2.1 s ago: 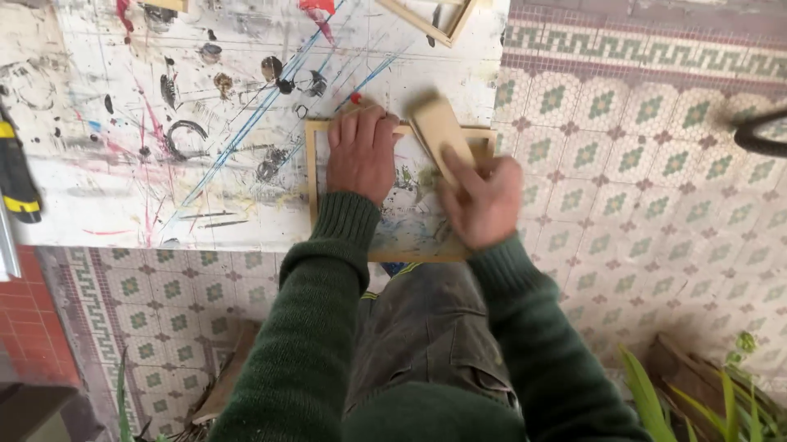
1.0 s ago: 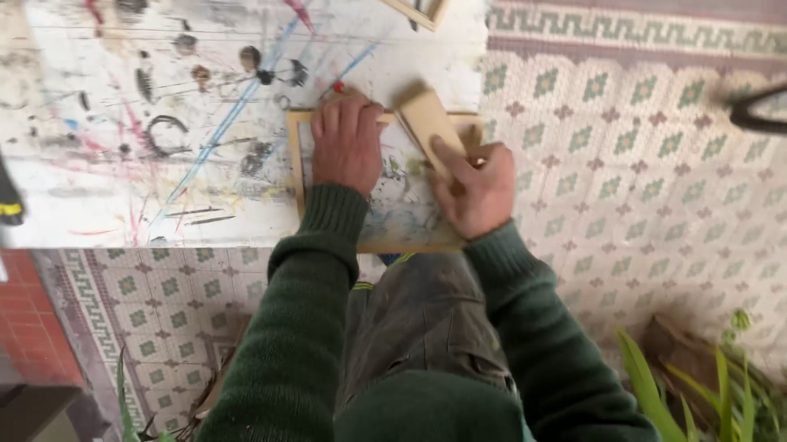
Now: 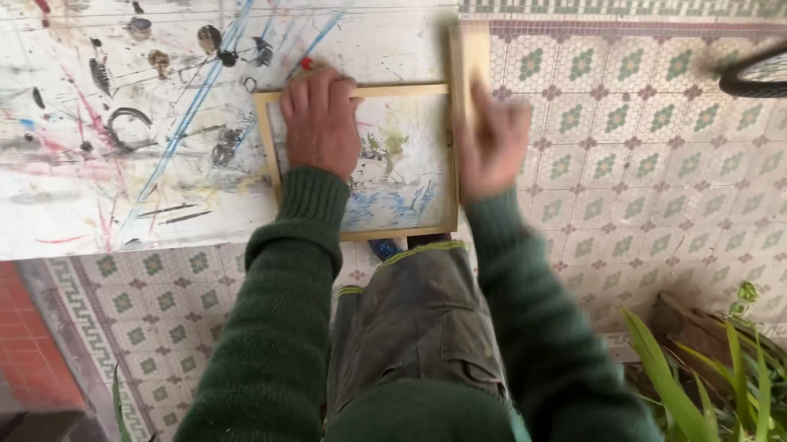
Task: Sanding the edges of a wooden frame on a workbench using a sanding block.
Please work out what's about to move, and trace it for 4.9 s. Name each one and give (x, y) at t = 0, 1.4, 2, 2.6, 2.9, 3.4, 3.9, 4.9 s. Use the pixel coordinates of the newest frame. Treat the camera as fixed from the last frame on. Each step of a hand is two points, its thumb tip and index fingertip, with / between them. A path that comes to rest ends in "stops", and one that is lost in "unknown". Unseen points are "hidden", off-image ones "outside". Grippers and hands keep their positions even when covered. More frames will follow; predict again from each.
rectangular wooden frame: (362, 162) (387, 150) (412, 152) (394, 129) (394, 121) (395, 123) (410, 117) (401, 119)
wooden sanding block: (470, 86) (480, 250) (518, 120) (493, 78) (486, 68) (494, 69) (488, 217) (479, 175)
left hand: (359, 97)/(350, 85) (376, 87)/(371, 70) (349, 165)/(333, 168) (338, 153)/(314, 151) (344, 145)/(317, 127) (414, 53)/(401, 17) (417, 36)/(407, 14) (404, 38)/(393, 19)
right hand: (467, 129)/(481, 93) (505, 238)/(478, 222) (539, 117)/(528, 93) (497, 79)/(497, 56) (491, 69)/(491, 48) (500, 65)/(498, 43) (492, 201)/(494, 173) (478, 172)/(484, 143)

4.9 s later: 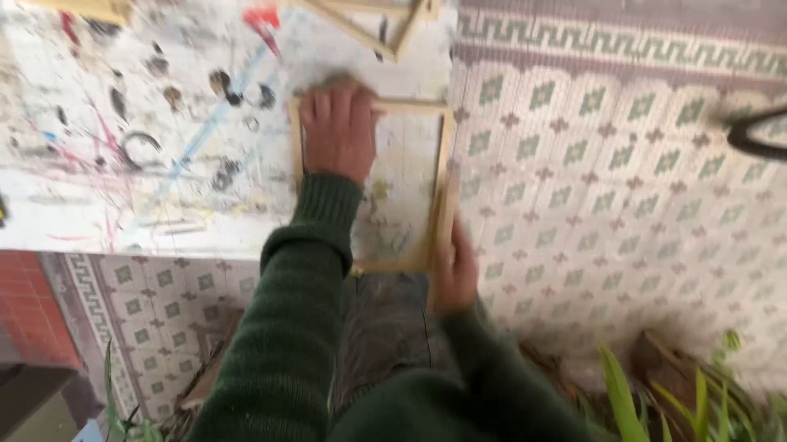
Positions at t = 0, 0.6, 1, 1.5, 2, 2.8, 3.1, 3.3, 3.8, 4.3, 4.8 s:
rectangular wooden frame: (369, 187) (363, 196) (359, 198) (358, 195) (358, 188) (356, 188) (355, 192) (354, 190) (354, 191) (352, 189) (357, 196)
wooden sanding block: (443, 239) (457, 132) (443, 143) (428, 157) (436, 114) (430, 159) (414, 142) (442, 126) (417, 159) (447, 125) (411, 145)
right hand: (441, 238)/(452, 209) (439, 171)/(460, 133) (425, 169)/(449, 137) (424, 172)/(433, 140) (425, 150)/(435, 114) (421, 177)/(429, 145) (410, 170)/(412, 133) (433, 163)/(441, 127) (414, 177)/(421, 143) (433, 156)/(444, 120) (412, 166)/(417, 131)

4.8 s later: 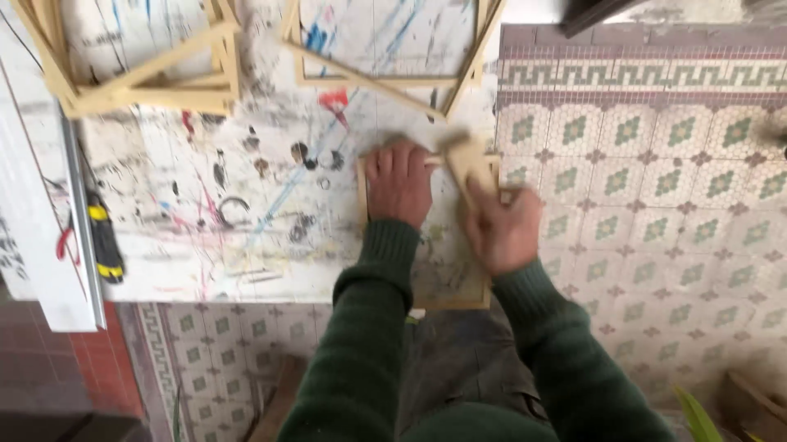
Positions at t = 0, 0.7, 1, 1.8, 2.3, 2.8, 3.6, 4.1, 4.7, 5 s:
rectangular wooden frame: (429, 232) (424, 229) (424, 224) (424, 228) (422, 224) (422, 226) (424, 224) (423, 223) (418, 217) (418, 213)
wooden sanding block: (475, 183) (467, 170) (473, 153) (477, 178) (501, 148) (472, 171) (512, 152) (478, 148) (501, 127) (503, 125)
right hand: (477, 201)/(481, 171) (463, 192)/(473, 165) (473, 185)/(479, 155) (473, 199)/(480, 168) (490, 187)/(499, 151) (474, 191)/(478, 163) (495, 169)/(509, 143) (476, 169)/(484, 137) (494, 151)/(502, 114) (493, 156)/(502, 125)

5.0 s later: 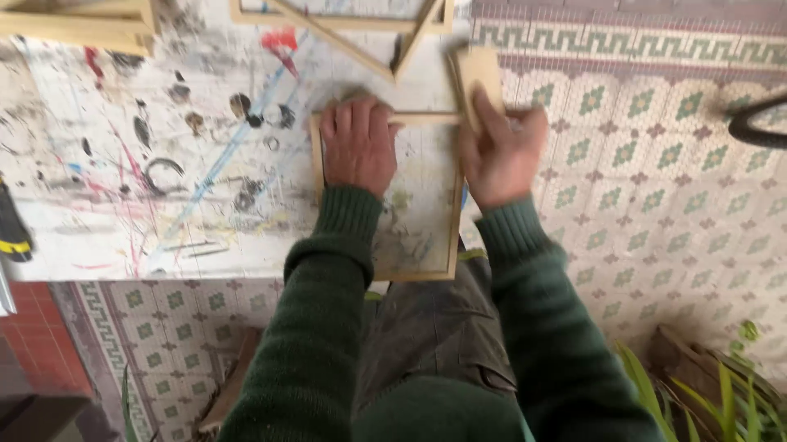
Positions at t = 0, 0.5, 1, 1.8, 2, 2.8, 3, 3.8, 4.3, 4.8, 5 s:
wooden sanding block: (481, 104) (455, 131) (469, 281) (468, 169) (466, 136) (456, 228) (458, 269) (469, 202) (468, 193) (475, 160) (469, 164)
left hand: (400, 129)/(386, 115) (400, 129)/(385, 115) (397, 126)/(384, 113) (401, 120)/(386, 111) (399, 126)/(385, 114) (403, 289)/(396, 201) (402, 292)/(396, 205) (401, 292)/(400, 207) (400, 293)/(402, 206) (401, 293)/(398, 203) (414, 295)/(395, 206)
right hand: (469, 137)/(479, 104) (452, 151)/(462, 121) (462, 286)/(465, 266) (468, 198)/(473, 169) (458, 149)/(473, 121) (448, 241)/(458, 219) (450, 275)/(458, 253) (456, 227)/(469, 200) (458, 223)/(472, 199) (460, 172)/(476, 142) (454, 174)/(469, 143)

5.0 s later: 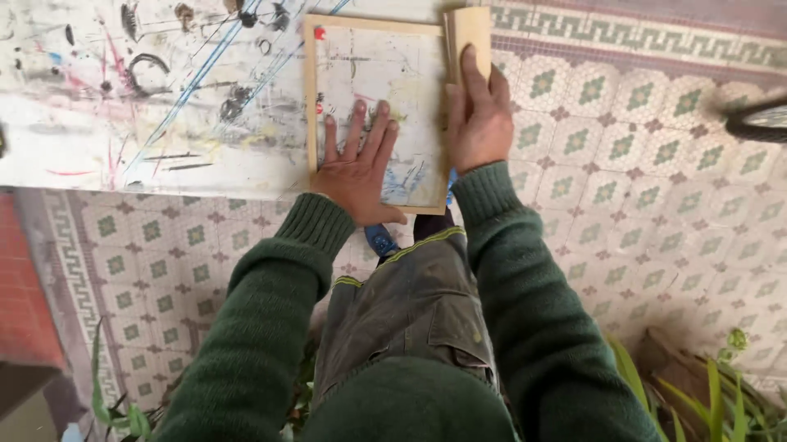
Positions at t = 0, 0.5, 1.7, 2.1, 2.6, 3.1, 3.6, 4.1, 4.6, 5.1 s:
rectangular wooden frame: (384, 117) (381, 112) (386, 117) (378, 115) (379, 131) (380, 136) stops
wooden sanding block: (469, 71) (447, 139) (457, 194) (451, 225) (455, 240) (453, 232) (452, 211) (454, 190) (453, 198) (454, 183)
left hand: (402, 223)/(388, 121) (381, 219)/(389, 119) (392, 225)/(389, 126) (388, 217)/(388, 122) (391, 214)/(387, 129) (392, 221)/(386, 133) (392, 233)/(385, 138) (398, 216)/(387, 133) (392, 211)/(389, 137) (394, 227)/(387, 139)
right hand: (452, 83)/(469, 45) (440, 159)/(454, 127) (448, 201)/(454, 177) (444, 228)/(446, 206) (447, 241)/(450, 218) (447, 231)/(454, 203) (456, 193)/(465, 166) (468, 168)/(471, 135) (468, 169)/(473, 136) (477, 156)/(465, 122)

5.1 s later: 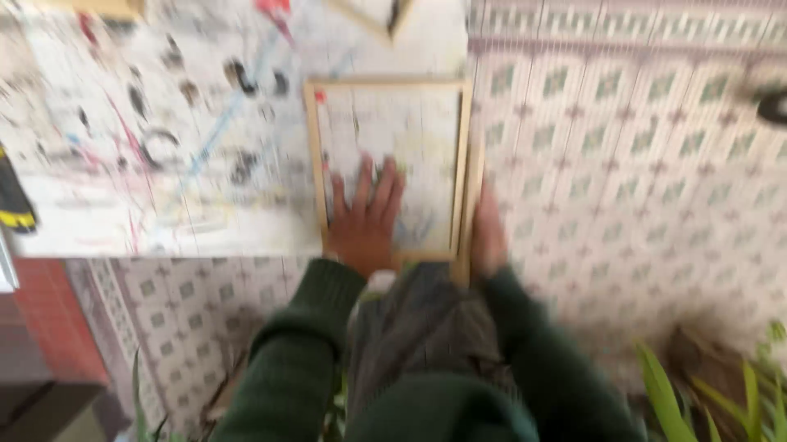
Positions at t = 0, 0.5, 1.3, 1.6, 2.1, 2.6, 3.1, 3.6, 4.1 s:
wooden sanding block: (469, 214) (462, 237) (491, 76) (468, 206) (464, 197) (463, 202) (466, 186) (468, 152) (466, 156)
right hand: (492, 188)/(479, 149) (483, 214)/(473, 177) (507, 86)/(503, 50) (485, 187)/(476, 156) (473, 183)/(480, 149) (477, 198)/(480, 161) (478, 182)/(482, 151) (477, 161)/(479, 127) (470, 170)/(477, 137)

